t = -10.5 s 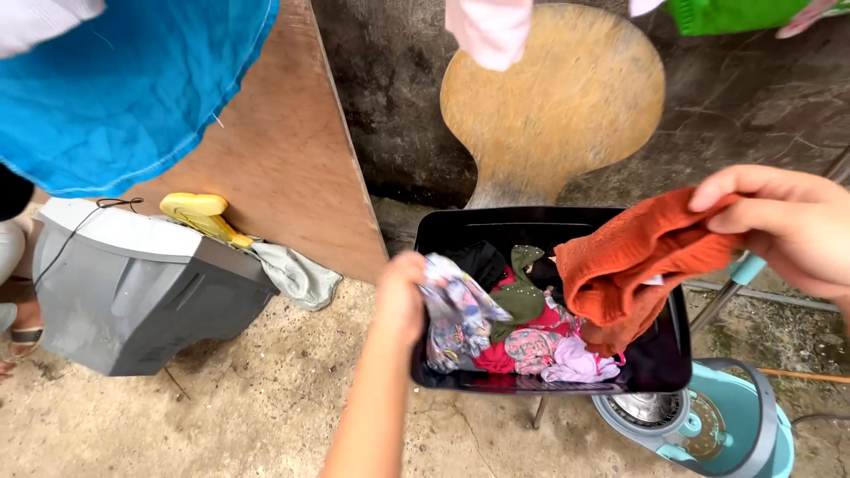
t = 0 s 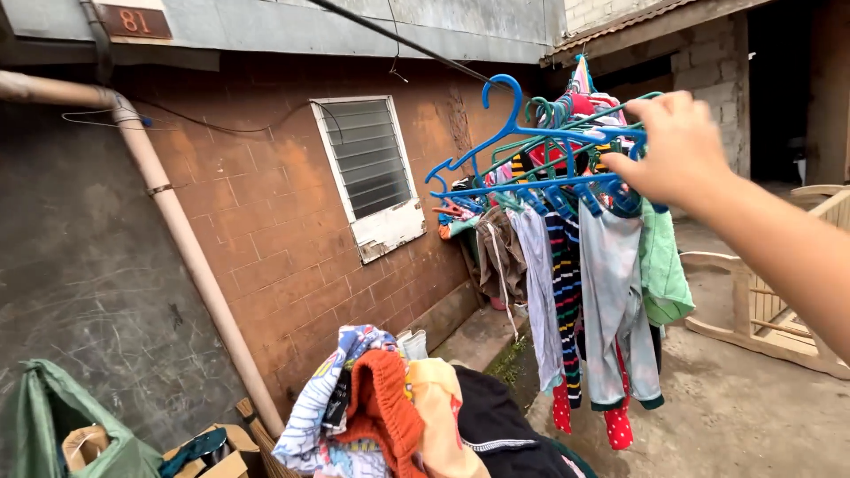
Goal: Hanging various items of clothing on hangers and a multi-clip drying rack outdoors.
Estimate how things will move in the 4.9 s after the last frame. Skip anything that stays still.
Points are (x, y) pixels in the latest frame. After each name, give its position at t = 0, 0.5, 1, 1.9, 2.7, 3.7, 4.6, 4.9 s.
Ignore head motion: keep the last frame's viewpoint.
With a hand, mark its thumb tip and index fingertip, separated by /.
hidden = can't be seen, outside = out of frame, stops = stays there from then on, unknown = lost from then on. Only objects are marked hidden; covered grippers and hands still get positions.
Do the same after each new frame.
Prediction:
blue plastic clip hanger: (538, 157) (527, 156) (527, 156) (482, 171) (488, 163) (498, 168) (479, 164) (481, 164)
rust-orange knit shorts: hidden hidden (468, 365) (545, 350) (552, 329) (555, 366) (518, 380) (515, 379)
comic-print shorts: hidden hidden (433, 349) (505, 323) (516, 295) (524, 337) (538, 318) (542, 314)
peach strawberry-print pants: hidden hidden (500, 369) (576, 338) (586, 346) hidden hidden hidden
black pants with white drawstring: hidden (553, 332) (557, 318) (580, 275) (596, 251) (570, 287) (544, 277) (548, 281)
right hand: (612, 155)/(622, 113) (581, 311)/(559, 286) (536, 297)/(501, 269) (597, 196)/(592, 199) (606, 214)/(599, 214) (547, 240)/(541, 219) (517, 232)/(515, 225) (528, 230)/(521, 225)

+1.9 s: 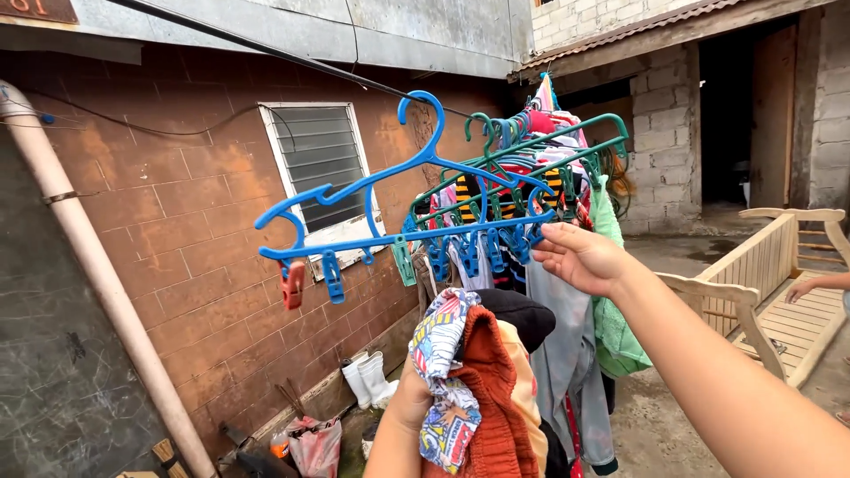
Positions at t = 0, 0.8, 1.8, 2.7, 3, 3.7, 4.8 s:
blue plastic clip hanger: (418, 197) (413, 192) (420, 201) (396, 196) (397, 196) (405, 214) (405, 214)
rust-orange knit shorts: (489, 405) (490, 393) (492, 442) (448, 457) (446, 453) (463, 437) (473, 431)
comic-print shorts: (445, 372) (450, 348) (457, 402) (476, 376) (481, 369) (434, 369) outside
peach strawberry-print pants: (523, 392) (528, 416) hidden hidden hidden outside (406, 468)
black pants with white drawstring: (521, 332) (529, 322) (494, 371) (465, 349) (472, 353) stops
left hand: (444, 369)/(452, 328) (464, 353)/(467, 326) (465, 414)/(445, 352) (465, 389)/(465, 342) (464, 386)/(466, 345) (441, 399)/(424, 339) (353, 459)/(379, 440)
right hand: (549, 227)/(544, 230) (555, 251)/(549, 251) (490, 280)/(485, 254) (458, 268)/(458, 257) (471, 266)/(465, 258) (555, 289)/(555, 279) (481, 306)/(456, 313)

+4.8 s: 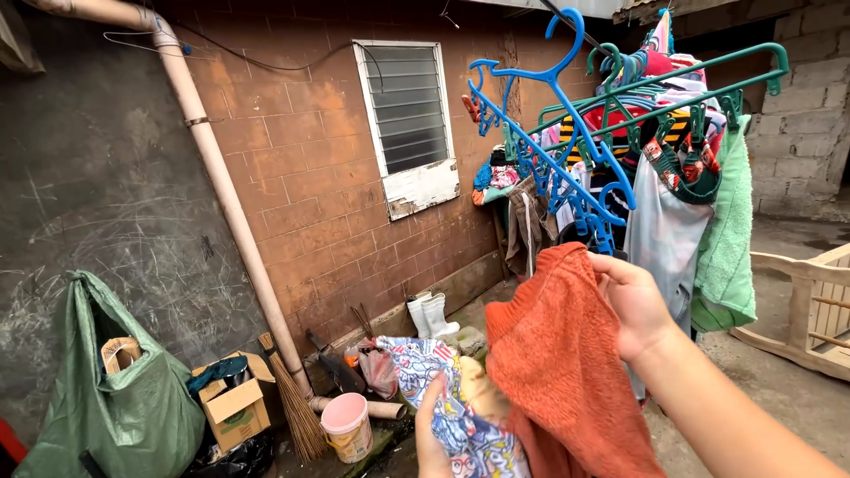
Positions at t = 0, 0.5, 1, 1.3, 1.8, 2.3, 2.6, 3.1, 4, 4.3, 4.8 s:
blue plastic clip hanger: (547, 122) (547, 122) (547, 122) (547, 122) (521, 153) (561, 139) (511, 146) (470, 143) (478, 139) (479, 143) (500, 142)
rust-orange knit shorts: (564, 372) (598, 339) (501, 315) (460, 323) (394, 302) (406, 287) (429, 281) (443, 262) (430, 264) (437, 267) (439, 282)
comic-print shorts: (445, 405) (535, 393) (429, 374) (368, 319) (346, 281) (372, 262) (390, 255) (395, 226) (389, 222) (384, 220) (387, 243)
peach strawberry-print pants: (485, 396) (445, 394) (396, 393) (362, 392) (325, 342) (346, 311) (372, 306) (383, 293) (369, 287) (373, 288) (370, 302)
left hand: (437, 378)/(460, 368) (530, 415)/(539, 352) (401, 383)/(387, 334) (347, 314)/(349, 287) (329, 263)/(316, 218) (362, 244)/(354, 215) (382, 234)/(377, 209) (394, 205)/(387, 179) (391, 200)/(384, 174) (386, 199)/(382, 169) (384, 226)/(388, 185)
right hand: (588, 253)/(560, 257) (590, 241)/(575, 253) (542, 212)/(539, 219) (509, 243)/(511, 253) (407, 142)/(439, 129) (493, 134)/(519, 102) (429, 151)/(447, 140) (407, 154)/(417, 148) (405, 146)/(412, 132) (407, 150)/(414, 138) (452, 149)/(464, 147)

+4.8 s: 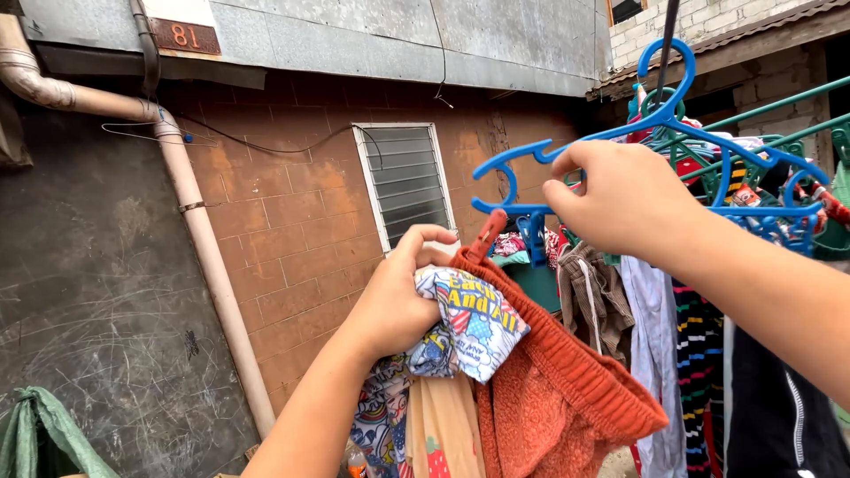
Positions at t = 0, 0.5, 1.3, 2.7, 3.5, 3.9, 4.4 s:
blue plastic clip hanger: (651, 159) (659, 164) (682, 153) (725, 134) (725, 134) (725, 134) (738, 139)
rust-orange knit shorts: (560, 392) (549, 386) (537, 298) (621, 329) stops
comic-print shorts: (458, 329) (487, 339) (542, 347) (494, 358) (404, 429) outside (610, 428)
peach strawberry-print pants: (442, 432) (450, 443) (593, 423) (574, 440) (637, 405) (685, 400) (762, 431)
left hand: (451, 303)/(454, 242) (477, 333)/(463, 245) (538, 326)/(527, 299) (500, 307)/(498, 263) (392, 408)/(397, 387) outside/(665, 426) (593, 406)/(583, 353)
right hand: (549, 184)/(560, 182) (531, 247)/(536, 241) (554, 244)/(540, 224) (578, 353)/(575, 300) (712, 284)/(690, 277) (645, 298)/(660, 306) (695, 242)/(693, 240)

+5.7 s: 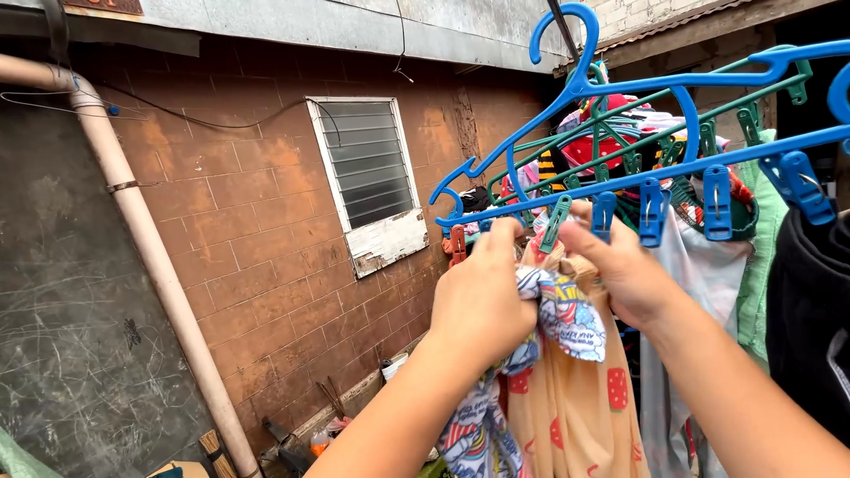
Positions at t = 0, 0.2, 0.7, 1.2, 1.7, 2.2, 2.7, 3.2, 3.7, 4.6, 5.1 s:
blue plastic clip hanger: (618, 133) (614, 135) (610, 136) (605, 137) (604, 139) (595, 131) stops
comic-print shorts: (531, 339) (620, 377) (639, 391) (556, 361) (579, 350) (547, 336) (539, 372) (545, 382) (714, 396) (747, 399) (631, 373)
peach strawberry-print pants: (582, 392) (600, 382) (595, 341) (582, 391) (589, 393) (581, 288) stops
left hand: (526, 294)/(518, 234) (581, 353)/(581, 290) (608, 352)/(618, 295) (539, 328)/(587, 278) (553, 326)/(577, 255) (539, 265)/(541, 250) (507, 301)/(497, 276) (528, 311)/(511, 298) (518, 359)/(519, 339) (585, 390)/(573, 377) (564, 318)/(560, 287)
right hand: (568, 222)/(554, 218) (608, 208)/(583, 206) (613, 207)/(593, 200) (606, 199)/(586, 207) (608, 204)/(588, 211) (611, 368)/(620, 297) (607, 360)/(596, 316) (623, 365)/(601, 324) (835, 296)/(786, 293) outside (659, 237)/(653, 258)

